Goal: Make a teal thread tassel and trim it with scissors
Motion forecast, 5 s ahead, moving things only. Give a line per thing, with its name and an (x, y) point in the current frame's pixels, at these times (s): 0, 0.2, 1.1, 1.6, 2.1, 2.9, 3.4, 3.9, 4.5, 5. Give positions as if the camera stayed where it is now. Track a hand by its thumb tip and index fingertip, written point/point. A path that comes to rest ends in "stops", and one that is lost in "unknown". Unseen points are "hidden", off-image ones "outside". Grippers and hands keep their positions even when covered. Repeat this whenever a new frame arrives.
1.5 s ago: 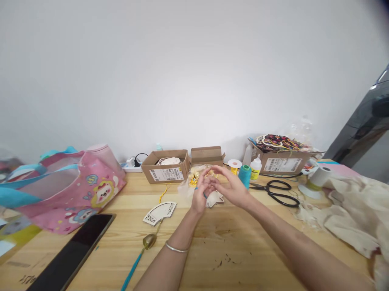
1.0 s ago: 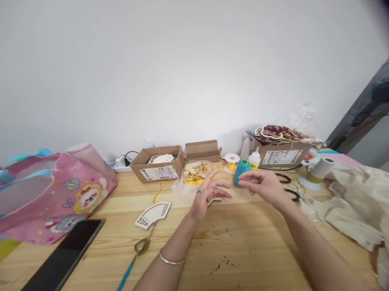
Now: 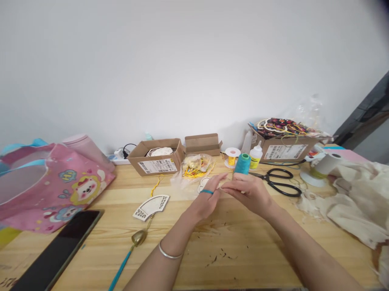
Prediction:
teal thread coil: (207, 192) (213, 198) (206, 193) (205, 194) (206, 193) (203, 190) (224, 208) (205, 198) (201, 189) (221, 215)
left hand: (221, 189)/(228, 175) (231, 198)/(242, 193) (217, 191)/(222, 175) (216, 188)/(219, 172) (218, 188)/(219, 171) (221, 184)/(215, 167) (246, 216)/(257, 220) (195, 170)/(224, 165) (186, 165)/(209, 161) (236, 203)/(244, 204)
right hand: (225, 189)/(220, 189) (223, 194)/(218, 193) (223, 193)/(218, 194) (221, 196)/(214, 199) (223, 194)/(217, 194) (230, 190)/(230, 196) (225, 198)/(225, 198) (217, 193)/(214, 199) (218, 197)/(214, 199) (219, 194)/(219, 195)

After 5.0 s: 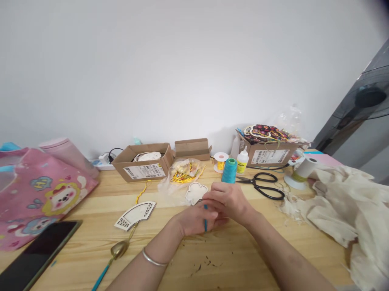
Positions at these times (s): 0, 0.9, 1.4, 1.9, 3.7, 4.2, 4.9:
teal thread coil: (205, 221) (189, 214) (194, 216) (190, 203) (186, 203) (182, 223) (179, 193)
left hand: (221, 208)/(229, 209) (206, 209)/(217, 191) (209, 219)/(223, 210) (186, 179)/(208, 173) (194, 181)/(201, 182) (193, 202)/(199, 218) (163, 170)/(185, 160)
right hand: (204, 199)/(205, 200) (215, 183)/(213, 183) (215, 186)/(213, 185) (201, 203)/(199, 205) outside/(241, 42) (256, 71)/(255, 86) (199, 213)/(198, 219)

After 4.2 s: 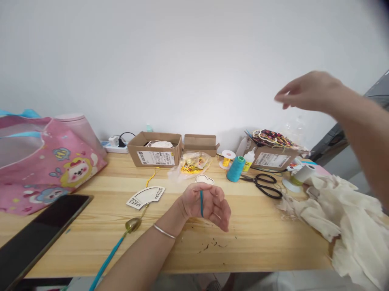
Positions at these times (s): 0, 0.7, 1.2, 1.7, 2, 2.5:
teal thread coil: (202, 203) (193, 180) (212, 198) (198, 186) (198, 183) (207, 197)
left hand: (212, 187)/(219, 200) (181, 157)/(201, 151) (202, 168)/(237, 183) (182, 161)/(215, 159) (183, 160)/(207, 157) (200, 167)/(237, 188)
right hand: (285, 80)/(281, 93) (210, 200)/(207, 206) (208, 178)/(211, 181) unknown

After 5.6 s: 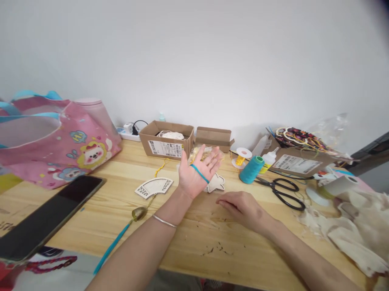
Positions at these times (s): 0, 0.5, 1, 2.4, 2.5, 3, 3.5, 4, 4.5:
teal thread coil: (200, 173) (218, 196) (206, 184) (209, 190) (208, 186) (210, 181) (218, 195) (217, 190) (213, 190)
left hand: (184, 149)/(206, 143) (210, 162)/(251, 186) (190, 154)/(227, 154) (209, 158)/(245, 181) (204, 156)/(237, 171) (200, 155)/(224, 159) (230, 172)/(233, 186) (227, 172)/(220, 181) (224, 169)/(218, 179)
right hand: (221, 200)/(218, 206) (216, 169)/(215, 171) (216, 186)/(211, 188) (218, 190)/(215, 192) (217, 192)/(214, 193) (220, 188)/(222, 192) (230, 179)/(226, 179) (278, 84)/(278, 84) (303, 97)/(318, 108)

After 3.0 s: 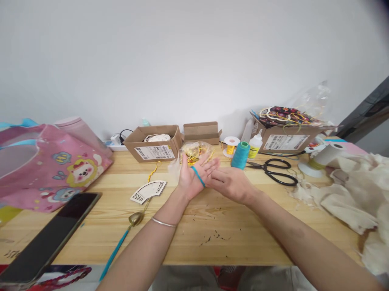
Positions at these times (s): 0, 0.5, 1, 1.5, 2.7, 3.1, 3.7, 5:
teal thread coil: (198, 176) (207, 188) (202, 184) (197, 184) (213, 192) (217, 202) (216, 204) (198, 182)
left hand: (185, 153)/(211, 152) (216, 164)/(221, 177) (213, 164)/(208, 174) (208, 161)/(205, 172) (206, 161)/(236, 179) (218, 168)/(251, 193) (230, 181)/(251, 195) (184, 153)/(214, 148)
right hand: (208, 181)/(212, 184) (215, 171)/(213, 171) (237, 67)/(241, 67) (257, 76)/(276, 84) (216, 175)/(211, 179) (215, 167)/(213, 173) (212, 169)/(210, 175) unknown

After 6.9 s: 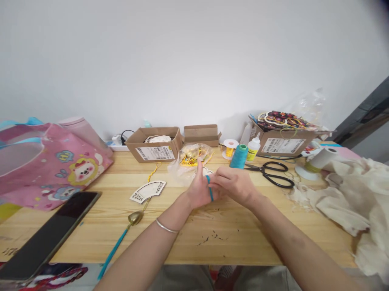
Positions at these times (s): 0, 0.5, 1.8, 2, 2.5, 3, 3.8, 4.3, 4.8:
teal thread coil: (210, 189) (199, 182) (197, 181) (192, 174) (214, 193) (209, 189) (200, 186) (199, 188) (204, 190)
left hand: (200, 161)/(228, 172) (190, 155)/(221, 159) (181, 154)/(216, 152) (175, 154)/(195, 146) (205, 161)/(232, 175) (223, 179)/(229, 174) (211, 169)/(212, 172) (213, 175)/(216, 176) (214, 169)/(224, 179)

